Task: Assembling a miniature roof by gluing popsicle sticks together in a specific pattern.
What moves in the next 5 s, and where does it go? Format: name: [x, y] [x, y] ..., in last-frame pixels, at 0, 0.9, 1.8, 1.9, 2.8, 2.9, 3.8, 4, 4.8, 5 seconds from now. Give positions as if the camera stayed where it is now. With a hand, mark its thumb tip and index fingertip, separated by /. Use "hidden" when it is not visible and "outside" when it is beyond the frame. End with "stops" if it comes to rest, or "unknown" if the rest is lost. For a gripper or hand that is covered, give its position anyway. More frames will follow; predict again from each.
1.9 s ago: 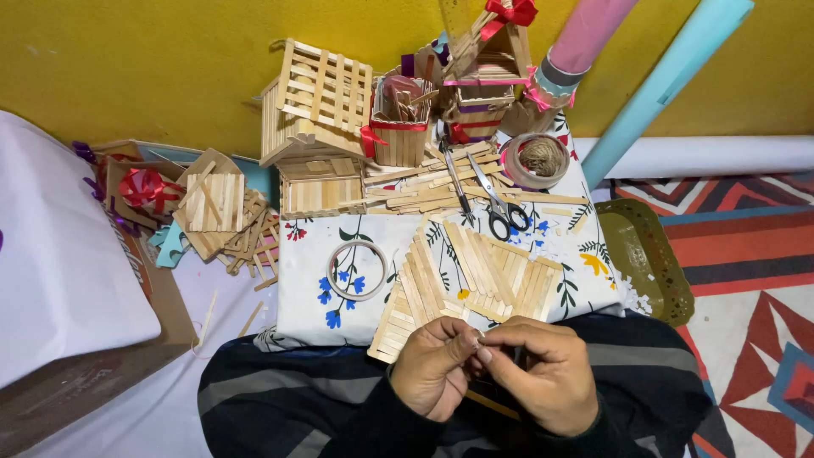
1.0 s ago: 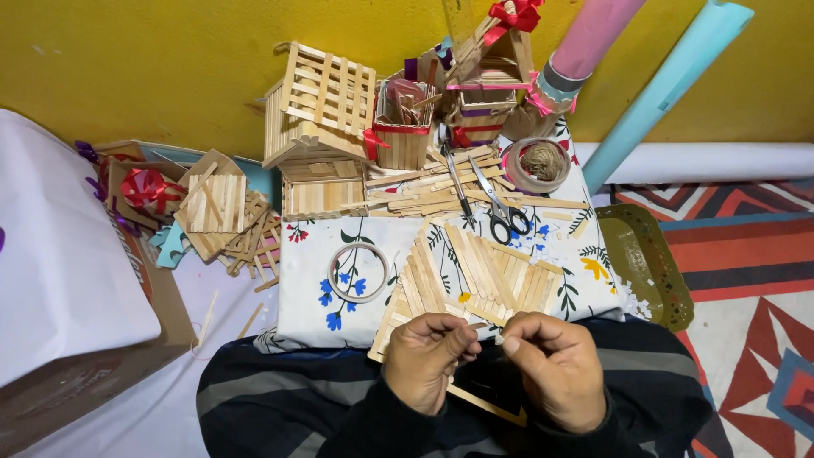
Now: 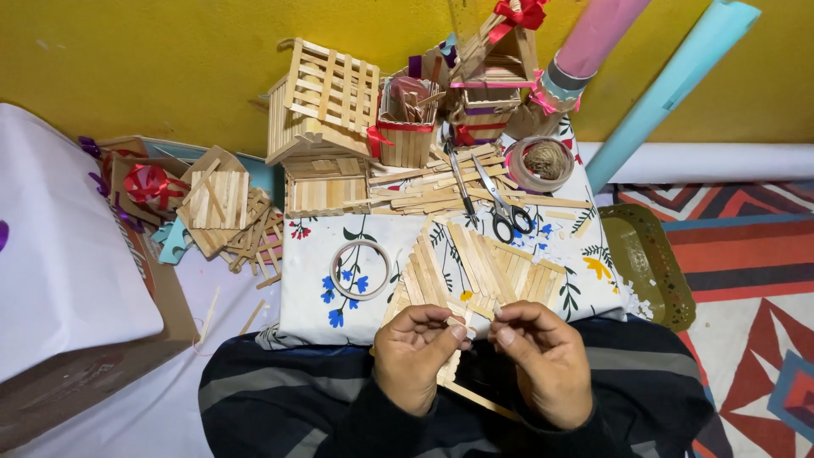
short cut popsicle stick piece: [466, 327] [481, 334] [484, 339] [483, 339] [481, 351] [481, 352] [482, 338] [488, 344] [475, 347] [466, 337]
left hand: [460, 335]/[451, 317] [477, 347]/[466, 323] [476, 352]/[465, 327] [474, 350]/[465, 331] [473, 354]/[451, 351] [473, 354]/[451, 353] [475, 350]/[479, 329] [477, 349]/[485, 341] [465, 355]/[472, 346] [458, 341]/[460, 334]
right hand: [503, 336]/[500, 314] [489, 340]/[486, 344] [486, 347]/[487, 351] [485, 350]/[488, 357] [490, 347]/[477, 348] [491, 343]/[479, 347] [491, 352]/[486, 345] [494, 348]/[485, 345] [491, 342]/[474, 339] [487, 347]/[466, 323]

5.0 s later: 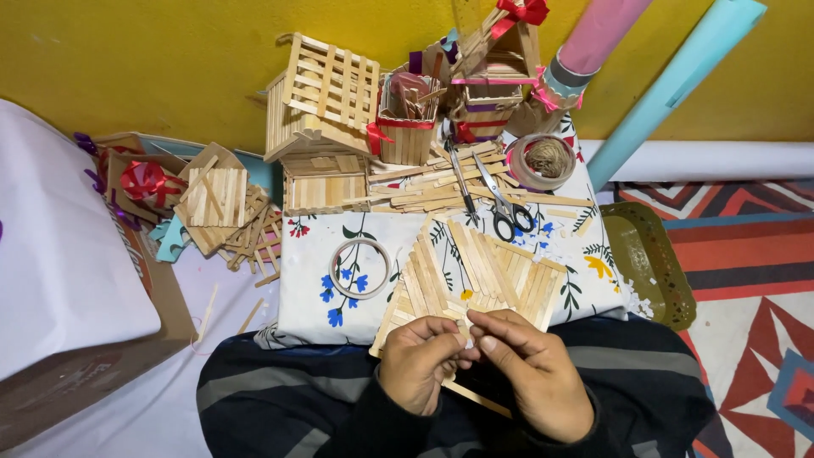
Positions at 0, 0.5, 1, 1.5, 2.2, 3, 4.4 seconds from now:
left hand: [456, 338]/[459, 331] [456, 331]/[461, 326] [470, 336]/[484, 323] [470, 338]/[469, 344] [472, 346]/[474, 348] [469, 338]/[479, 329] [469, 352]/[463, 331]
right hand: [486, 345]/[465, 321] [477, 353]/[470, 340] [487, 341]/[487, 325] [484, 349]/[473, 353] [487, 355]/[477, 357] [481, 344]/[486, 342] [494, 364]/[481, 348]

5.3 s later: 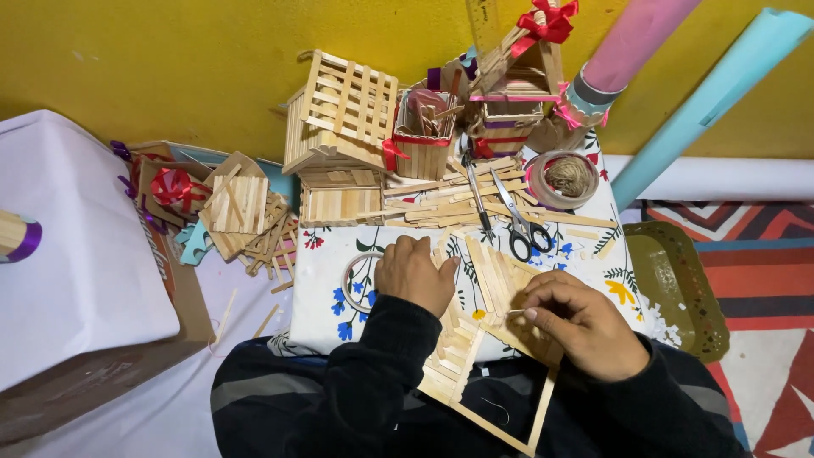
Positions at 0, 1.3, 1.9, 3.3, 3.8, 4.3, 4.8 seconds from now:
short cut popsicle stick piece: [519, 313] [474, 246] stops
left hand: [451, 259]/[423, 245] [461, 262]/[457, 241] stops
right hand: [531, 316]/[524, 315] [488, 250]/[490, 248] [489, 248]/[487, 245] [485, 245]/[483, 237] [483, 248]/[485, 239] [491, 239]/[484, 226] [484, 244]/[485, 226]

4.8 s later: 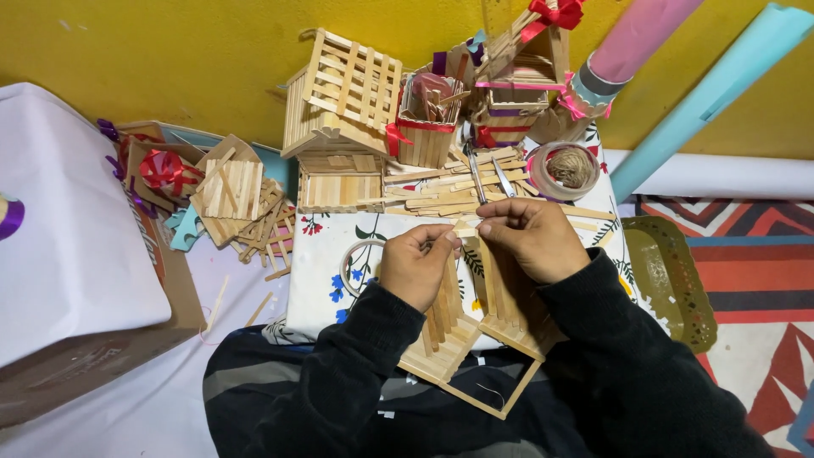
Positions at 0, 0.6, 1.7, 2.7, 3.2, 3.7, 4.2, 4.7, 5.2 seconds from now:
flat popsicle-stick roof panel: [480, 324] [481, 326] [484, 327] [483, 326] [487, 352] [534, 336] [500, 308] [468, 342] [472, 341]
short cut popsicle stick piece: [467, 233] [467, 235] [466, 237] [463, 237] [498, 241] hidden hidden hidden hidden
left hand: [449, 237]/[453, 230] [452, 238]/[459, 236] [450, 243]/[456, 231] [442, 236]/[452, 234] [448, 231]/[452, 216] [570, 290]/[543, 212] [459, 233]/[469, 195] [451, 235]/[448, 187] [459, 233]/[450, 196]
right hand: [481, 232]/[482, 214] [478, 241]/[474, 235] [481, 236]/[475, 233] [476, 236]/[474, 233] [518, 248]/[512, 232] [577, 235]/[568, 212] [564, 193]/[550, 165] [496, 222]/[487, 191] [494, 231]/[494, 200]

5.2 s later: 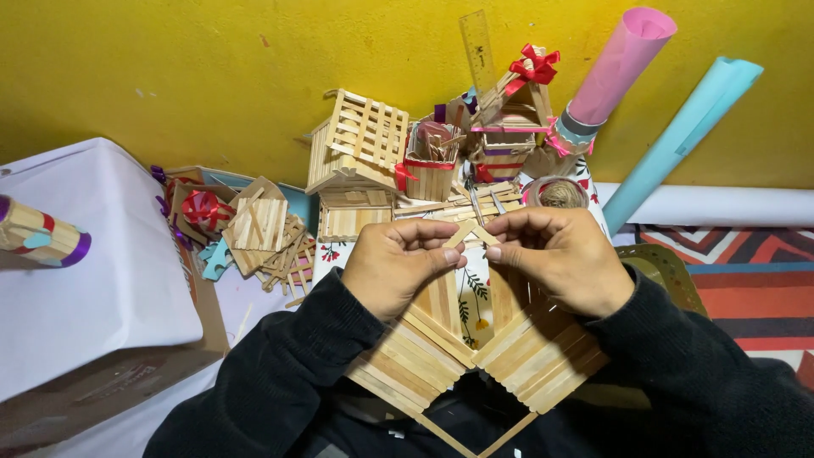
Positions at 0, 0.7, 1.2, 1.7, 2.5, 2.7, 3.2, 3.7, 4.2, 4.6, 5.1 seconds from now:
flat popsicle-stick roof panel: [474, 354] [472, 353] [468, 357] [464, 354] [465, 357] [463, 361] [474, 368] [467, 362] [492, 356] [439, 355] [467, 376]
left hand: [461, 258]/[454, 228] [461, 252]/[467, 255] [437, 240]/[456, 236] [459, 258]/[467, 250] [457, 258]/[470, 257] [458, 260]/[470, 259] [452, 256]/[463, 226] [450, 251]/[453, 220] [509, 318]/[503, 275] [455, 309]/[490, 286] [453, 269]/[474, 263]
right hand: [492, 257]/[491, 231] [492, 257]/[486, 250] [485, 254]/[482, 248] [486, 250]/[481, 259] [486, 253]/[489, 264] [485, 256]/[485, 264] [483, 272]/[480, 214] [490, 297]/[480, 264] [506, 352]/[493, 290] [561, 286]/[557, 239] [508, 250]/[487, 239]

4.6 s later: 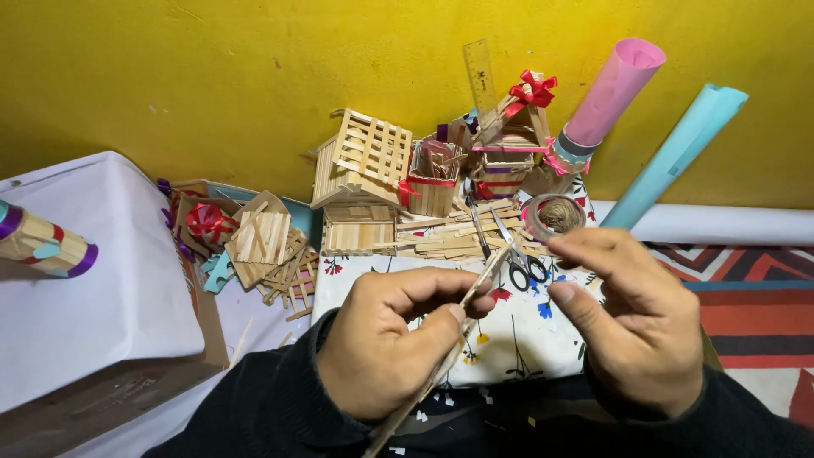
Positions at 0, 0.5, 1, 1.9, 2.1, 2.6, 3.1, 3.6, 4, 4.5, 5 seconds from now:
flat popsicle-stick roof panel: [439, 363] [465, 385] [464, 384] [473, 392] [474, 383] [479, 379] [480, 383] [485, 396] [478, 405] [471, 398] [477, 402]
short cut popsicle stick piece: hidden [483, 262] [480, 278] [486, 283] [497, 281] [495, 286] [497, 293] [492, 299] [489, 302] [486, 298] [488, 296]
left hand: [454, 318]/[487, 295] [451, 279]/[471, 273] [468, 293]/[478, 294] [472, 294]/[480, 290] [474, 296]/[483, 298] [469, 296]/[485, 298] [468, 302]/[484, 300] [472, 296]/[484, 302] [471, 301]/[485, 306] [464, 296]/[470, 293] [467, 294]/[467, 293]
right hand: [556, 295]/[551, 250] [504, 261]/[483, 250] [495, 279]/[481, 269] [504, 274]/[479, 274] [524, 247]/[491, 238] [523, 285]/[505, 293] [523, 292]/[510, 300] [511, 289]/[490, 295] [504, 301]/[493, 315] [502, 308]/[489, 282] [500, 305]/[500, 281]

